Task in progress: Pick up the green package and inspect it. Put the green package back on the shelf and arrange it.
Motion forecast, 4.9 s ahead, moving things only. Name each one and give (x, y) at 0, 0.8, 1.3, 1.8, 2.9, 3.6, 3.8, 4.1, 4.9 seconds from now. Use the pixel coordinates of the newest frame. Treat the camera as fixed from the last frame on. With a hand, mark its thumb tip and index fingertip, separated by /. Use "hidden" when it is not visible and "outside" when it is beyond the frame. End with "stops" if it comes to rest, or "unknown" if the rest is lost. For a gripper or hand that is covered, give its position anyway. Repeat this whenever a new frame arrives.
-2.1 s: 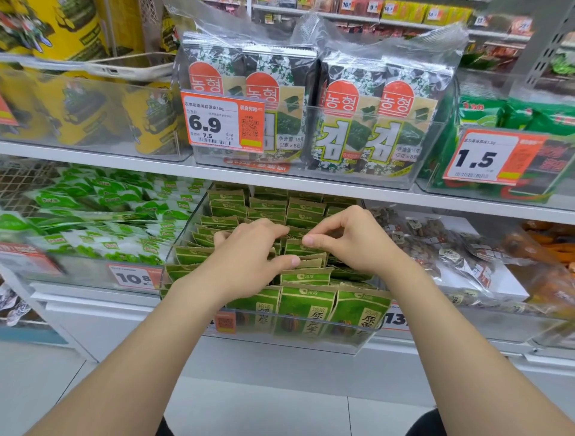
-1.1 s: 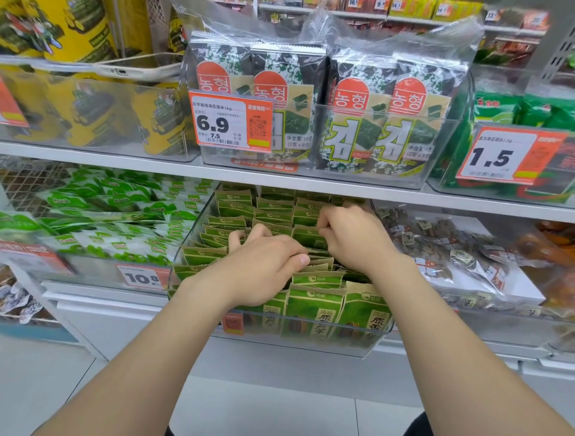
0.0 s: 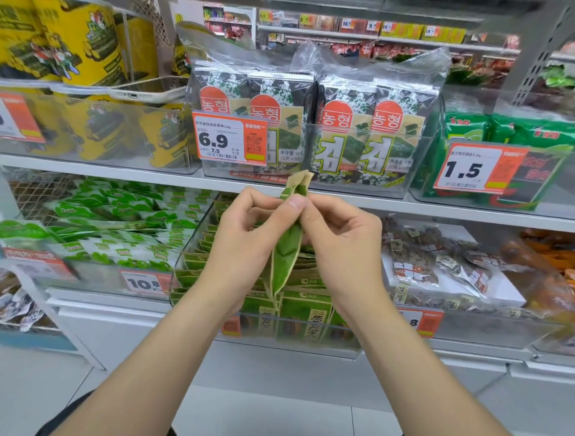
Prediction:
green sunflower seed packet: (287, 236) (266, 215) (276, 210) (274, 224) (313, 249) (283, 222) (292, 199) (293, 203) (309, 223)
left hand: (299, 200)/(285, 214) (254, 177)/(265, 192) (284, 254)/(271, 199) (291, 241)/(268, 202) (295, 222)/(299, 223) (265, 201)/(268, 203) (289, 206)/(280, 200) (302, 252)/(286, 209) (304, 288)/(315, 227)
right hand: (304, 206)/(299, 203) (268, 248)/(288, 231) (281, 242)/(281, 255) (291, 256)/(294, 250) (319, 199)/(292, 222) (285, 256)/(301, 227) (297, 232)/(315, 235) (302, 231)/(302, 242) (295, 257)/(341, 188)

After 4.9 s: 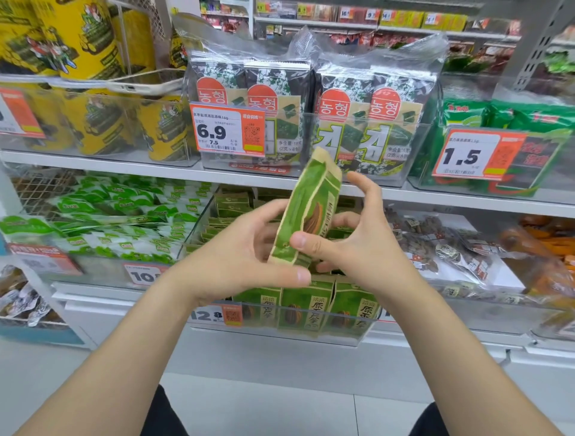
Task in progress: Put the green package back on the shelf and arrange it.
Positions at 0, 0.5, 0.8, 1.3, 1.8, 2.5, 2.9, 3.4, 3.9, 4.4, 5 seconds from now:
green sunflower seed packet: (307, 212) (326, 234) (329, 233) (365, 198) (309, 234) (311, 226) hidden hidden hidden hidden hidden
green sunflower seed packet: hidden hidden hidden hidden hidden hidden hidden hidden hidden (309, 224) (328, 207)
left hand: (303, 275)/(314, 216) (299, 231)/(317, 234) (306, 228)/(324, 227) (286, 221)/(295, 215) (307, 259)/(295, 241) (284, 242)/(288, 231) (294, 233)/(292, 230) (293, 236)/(297, 233) (297, 230)/(300, 246) (299, 228)/(308, 233) (315, 180)/(315, 166)
right hand: (295, 244)/(339, 177) (345, 205)/(359, 209) (329, 250)/(351, 204) (380, 199)/(391, 183) (316, 228)/(306, 223) (329, 225)/(322, 227) (321, 219)/(315, 224) (331, 236)/(302, 231) (316, 224)/(312, 229) (327, 220)/(311, 218) (356, 175)/(360, 154)

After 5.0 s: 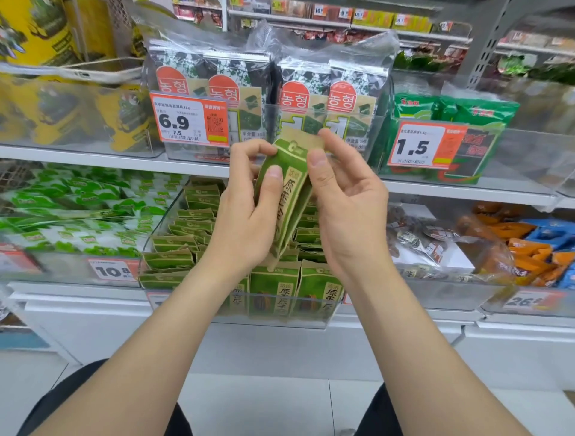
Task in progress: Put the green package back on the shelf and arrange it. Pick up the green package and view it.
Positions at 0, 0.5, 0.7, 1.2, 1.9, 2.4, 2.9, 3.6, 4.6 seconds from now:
green sunflower seed packet: (287, 193) (278, 221) (280, 223) (271, 198) (278, 195) (270, 198) (262, 215) (295, 226) (274, 231)
left hand: (274, 168)/(275, 154) (282, 163)/(275, 190) (276, 168)/(277, 194) (253, 162)/(263, 168) (271, 221)/(270, 173) (264, 208)/(260, 177) (245, 189)/(258, 191) (270, 197)/(280, 202) (270, 195)/(262, 209)
right hand: (311, 162)/(317, 143) (300, 175)/(291, 186) (302, 178)/(293, 189) (268, 208)/(287, 202) (285, 211)/(287, 214) (275, 235)/(280, 223) (278, 247)/(279, 243) (314, 192)/(291, 200) (277, 206)/(280, 209)

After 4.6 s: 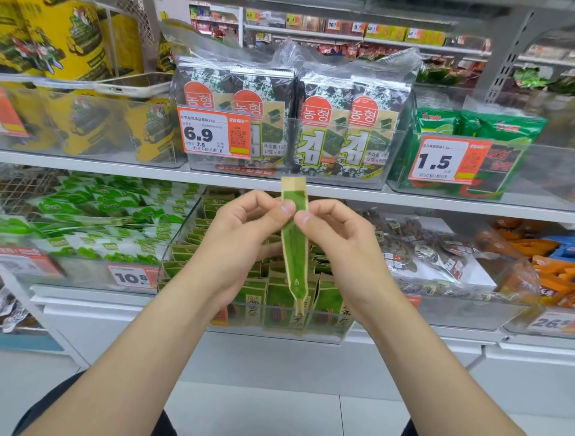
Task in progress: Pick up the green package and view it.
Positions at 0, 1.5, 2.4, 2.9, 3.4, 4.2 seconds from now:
green sunflower seed packet: (296, 245) (296, 226) (343, 197) (293, 232) (288, 233) hidden
left hand: (293, 208)/(285, 222) (294, 226)/(309, 220) (252, 206)/(262, 207) (292, 244)/(281, 243) (291, 248)/(281, 247) (286, 247)/(282, 252)
right hand: (299, 219)/(302, 222) (302, 228)/(306, 229) (361, 199)/(366, 182) (302, 223)/(288, 216) (304, 229)/(285, 220) (302, 235)/(301, 236)

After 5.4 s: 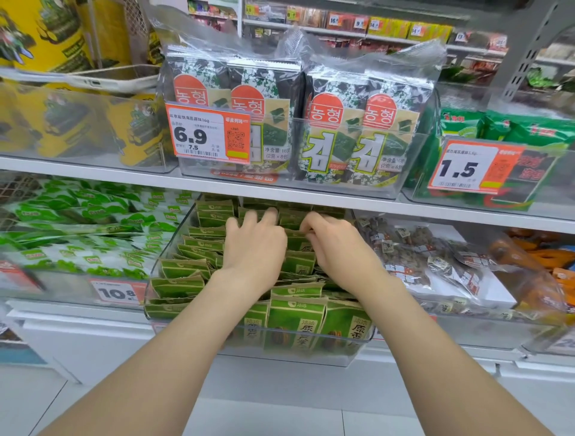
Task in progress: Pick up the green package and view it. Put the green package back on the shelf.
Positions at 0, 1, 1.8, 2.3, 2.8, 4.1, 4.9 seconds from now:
green sunflower seed packet: hidden hidden (297, 230) (307, 250) (303, 271) (307, 198) (294, 232)
left hand: (274, 255)/(278, 244) (291, 248)/(286, 224) (268, 233)/(276, 235) (304, 215)/(303, 200) (326, 222)/(298, 221) (316, 239)/(294, 211) (291, 237)/(285, 213)
right hand: (313, 237)/(305, 229) (309, 230)/(299, 223) (328, 226)/(313, 217) (338, 183)/(335, 175) (326, 211)/(310, 214) (314, 235)/(311, 247) (308, 246)/(305, 271)

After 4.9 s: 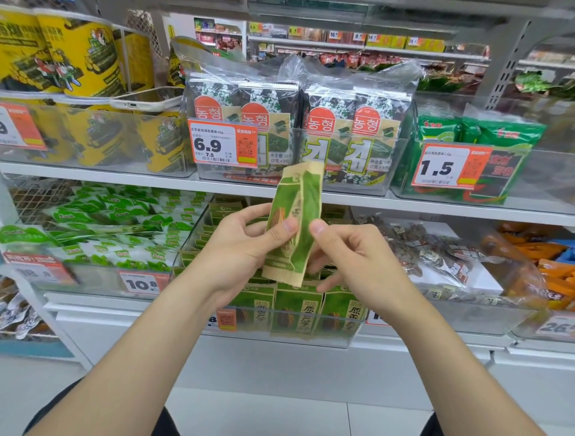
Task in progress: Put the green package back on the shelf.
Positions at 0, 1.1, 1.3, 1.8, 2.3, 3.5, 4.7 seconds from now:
green sunflower seed packet: (295, 223) (316, 235) (314, 245) (320, 251) (294, 220) (327, 238) (301, 221)
left hand: (292, 226)/(287, 209) (290, 211)/(311, 216) (299, 225)/(303, 222) (315, 233)/(305, 238) (280, 205)/(280, 211) (304, 239)/(320, 237) (285, 243)/(284, 233)
right hand: (306, 232)/(304, 255) (332, 214)/(323, 222) (328, 219)/(320, 215) (326, 212)/(313, 219) (295, 250)/(314, 232) (320, 232)/(355, 178) (336, 238)/(310, 209)

